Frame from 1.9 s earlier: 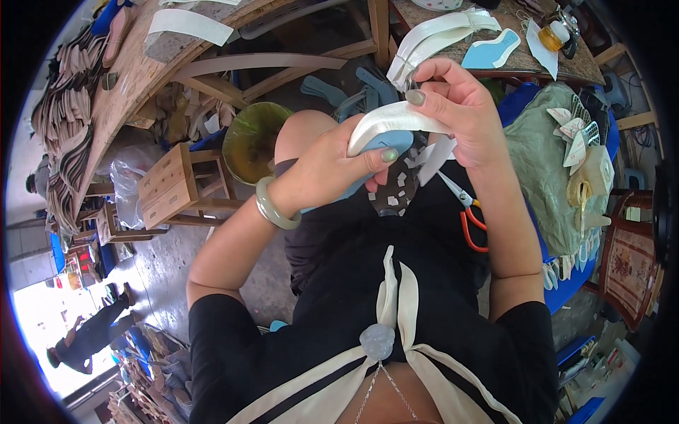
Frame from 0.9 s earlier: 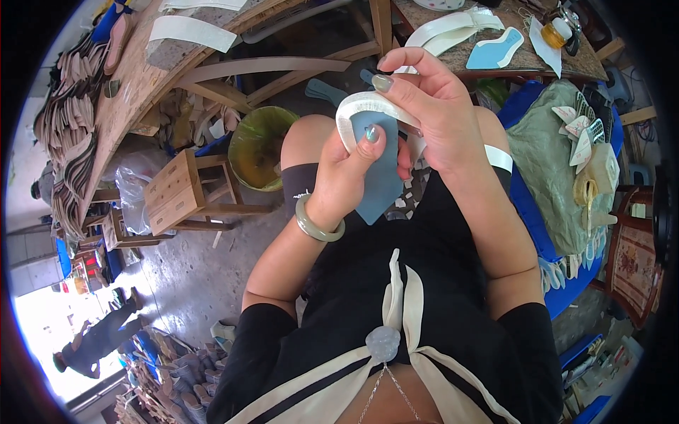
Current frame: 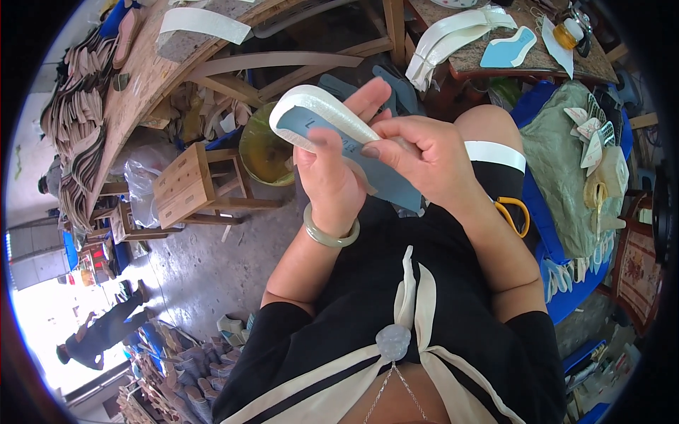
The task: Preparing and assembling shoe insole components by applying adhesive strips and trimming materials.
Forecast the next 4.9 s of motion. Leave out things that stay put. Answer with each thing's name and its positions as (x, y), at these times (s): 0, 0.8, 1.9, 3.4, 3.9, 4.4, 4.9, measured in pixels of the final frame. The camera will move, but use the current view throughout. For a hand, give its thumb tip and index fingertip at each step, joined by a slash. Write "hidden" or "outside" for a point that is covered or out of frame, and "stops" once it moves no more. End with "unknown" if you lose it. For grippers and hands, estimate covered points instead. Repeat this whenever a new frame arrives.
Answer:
blue pointed insole: (355, 155) (342, 145) (346, 141) (366, 155) (349, 183) (364, 211) (387, 157)
white edging strip: (302, 95) (272, 89) (266, 95) (308, 104) (305, 209) (332, 240) (334, 94)
orange and yellow scissors: (507, 212) (507, 212) (507, 212) (489, 207) (493, 200) (449, 208) (492, 206)
left hand: (313, 118)/(336, 82) (318, 113)/(299, 75) (360, 118)/(364, 112) (373, 137)/(378, 125) (398, 151)/(389, 140) (405, 177)/(405, 164) (407, 154)/(419, 152)
right hand: (372, 153)/(371, 137) (410, 121)/(400, 116) (403, 129)/(391, 125) (502, 231)/(507, 189) (478, 259)/(481, 180) (431, 253)/(443, 190) (492, 226)/(501, 194)

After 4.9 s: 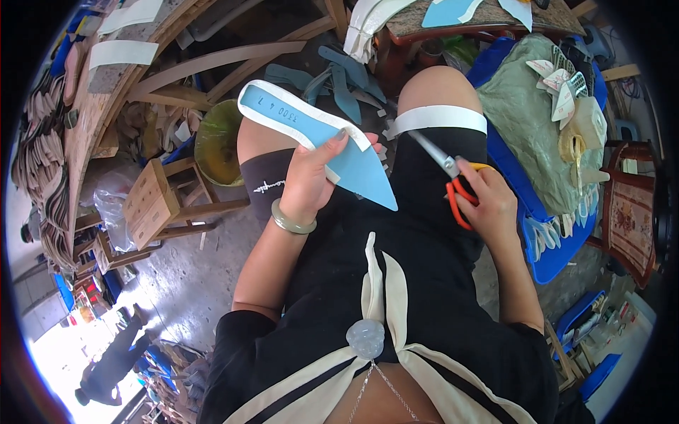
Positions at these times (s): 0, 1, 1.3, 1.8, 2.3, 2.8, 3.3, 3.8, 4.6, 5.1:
blue pointed insole: (324, 140) (303, 134) (319, 151) (314, 175) (334, 166) (332, 138) (336, 132) (354, 149) (356, 113) (465, 7)
white edging strip: (258, 87) (295, 41) (331, 57) (372, 105) (359, 88) (363, 78) (370, 94) (378, 75) (316, 15) outside
orange and yellow scissors: (452, 174) (458, 193) stops
left hand: (343, 133)/(360, 129) (300, 73)/(325, 83) (354, 97)/(358, 112) (372, 158)/(364, 165) (362, 99)/(371, 138) (353, 118)/(333, 84) (346, 147)/(331, 115) (360, 91)/(365, 99) (330, 44)/(378, 40) (379, 111)/(381, 103)
right hand: (458, 194)/(462, 160) (365, 96)/(349, 92) (350, 54)/(326, 61) (380, 94)/(358, 101) (375, 85)/(360, 84) (358, 131)/(354, 79) (360, 144)/(345, 97) (372, 70)/(359, 66) (386, 162)/(368, 152) (462, 24)/(458, 23)

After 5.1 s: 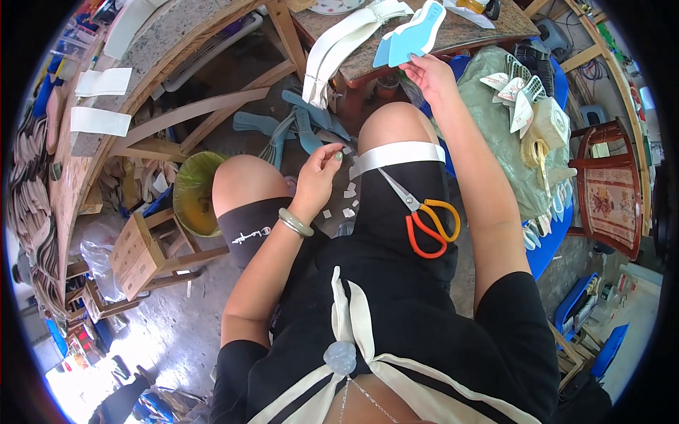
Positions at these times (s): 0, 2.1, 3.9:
blue pointed insole: hidden (569, 81) (259, 170)
white edging strip: (398, 153) (344, 173) (299, 153)
left hand: (339, 156)/(341, 147) (315, 156)/(336, 145) (235, 165)/(250, 151)
right hand: (411, 55)/(408, 54) (578, 87)/(581, 88) (291, 141)/(284, 134)

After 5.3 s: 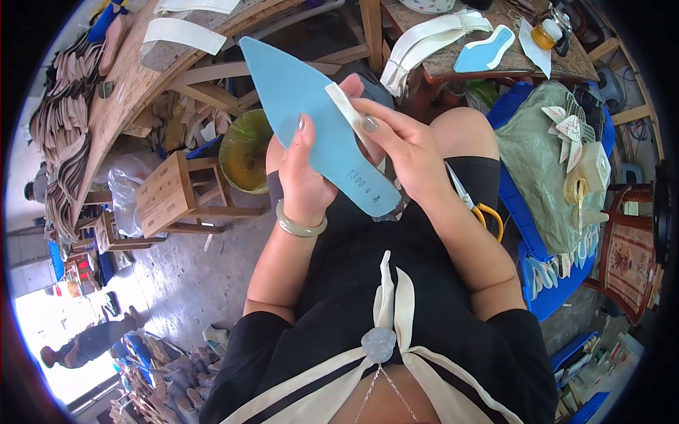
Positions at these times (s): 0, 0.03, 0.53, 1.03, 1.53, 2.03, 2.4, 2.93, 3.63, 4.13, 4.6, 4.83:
blue pointed insole: (320, 127) (316, 129) (308, 126) (337, 132) (346, 121) (285, 128) (274, 140) (253, 153) (282, 137) (362, 145) (352, 171) (360, 177)
white edging strip: (355, 119) (353, 120) (346, 136) (369, 166) (367, 156) (356, 151) (347, 165) (333, 176) (347, 160) (378, 135) (392, 122) (380, 116)
left hand: (305, 118)/(333, 81) (300, 118)/(331, 82) (295, 118)/(327, 101) (331, 117)/(341, 86) (299, 143)/(350, 104) (297, 122)/(306, 92) (272, 135)/(280, 90) (239, 147)/(248, 94) (286, 147)/(297, 100) (365, 157)/(359, 138) (391, 160)/(385, 147) (394, 149)/(396, 137)
right hand: (361, 121)/(349, 119) (365, 126)/(352, 121) (357, 148)/(347, 145) (352, 128)/(350, 132) (366, 96)/(365, 113) (382, 149)/(366, 134) (380, 174)/(369, 161) (370, 187)/(361, 173) (375, 185)/(375, 164) (378, 123)/(367, 114) (418, 109)/(407, 87) (405, 109)/(398, 89)

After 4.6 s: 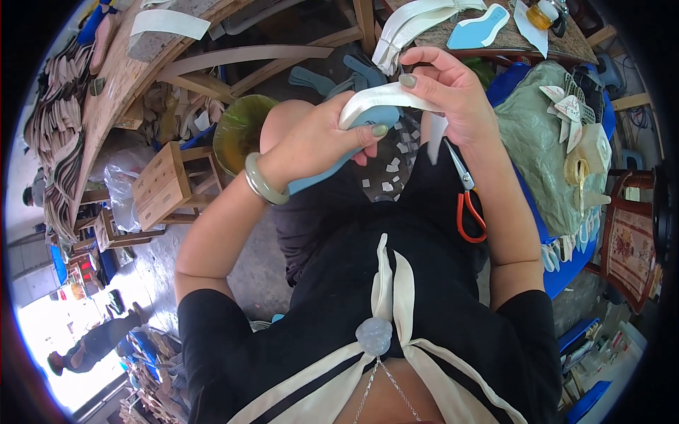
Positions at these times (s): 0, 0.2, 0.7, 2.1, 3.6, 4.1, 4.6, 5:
orange and yellow scissors: (468, 191) (468, 191) (468, 191) (468, 191) (468, 191) (464, 189) (416, 191) (446, 189)
blue pointed insole: (345, 146) (353, 151) (336, 133) (327, 128) (373, 186) (330, 126) (365, 202) (336, 139)
white edging strip: (384, 95) (372, 89) (300, 66) (264, 80) (391, 239) (243, 96) (367, 277) (273, 85)
left hand: (384, 134)/(378, 122) (387, 121)/(389, 111) (309, 84)/(338, 69) (351, 112)/(361, 103) (380, 158)/(382, 135) (352, 114)/(354, 103) (379, 160)/(375, 152) (354, 126)/(363, 120)
right hand: (411, 81)/(399, 60) (397, 81)/(389, 61) (371, 108)/(364, 91) (362, 115)/(355, 113) (405, 133)/(401, 109) (468, 218)/(479, 181) (403, 253)/(417, 177) (442, 218)/(448, 175)

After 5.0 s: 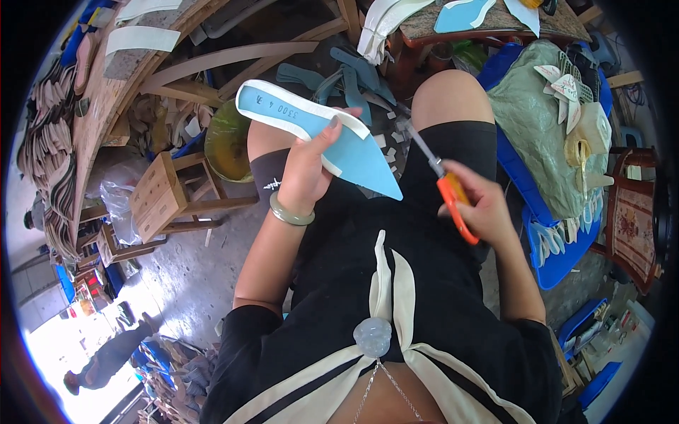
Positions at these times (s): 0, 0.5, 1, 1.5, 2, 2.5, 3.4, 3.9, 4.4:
orange and yellow scissors: (442, 178) (464, 126) (473, 133) stops
blue pointed insole: (321, 136) (352, 126) (319, 137) (338, 151) (350, 135) (327, 122) (385, 137) (445, 86) (407, 40)
white edging strip: (250, 87) (285, 60) (320, 51) (383, 75) (372, 63) (398, 107) (401, 63) (487, 24) (367, 44)
left hand: (339, 121)/(349, 113) (379, 126)/(383, 120) (340, 84)/(353, 97) (388, 119)/(381, 133) (351, 67)/(375, 93) (353, 124)/(358, 94) (388, 75)/(385, 83) (398, 108)/(439, 128) (442, 50)/(444, 46)
right hand: (440, 209)/(443, 163) (431, 139)/(430, 136) (393, 91)/(370, 93) (381, 66)/(365, 74) (359, 114)/(361, 57) (391, 85)/(368, 93) (413, 63)/(398, 55) (511, 29)/(476, 15) (454, 28)/(440, 23)

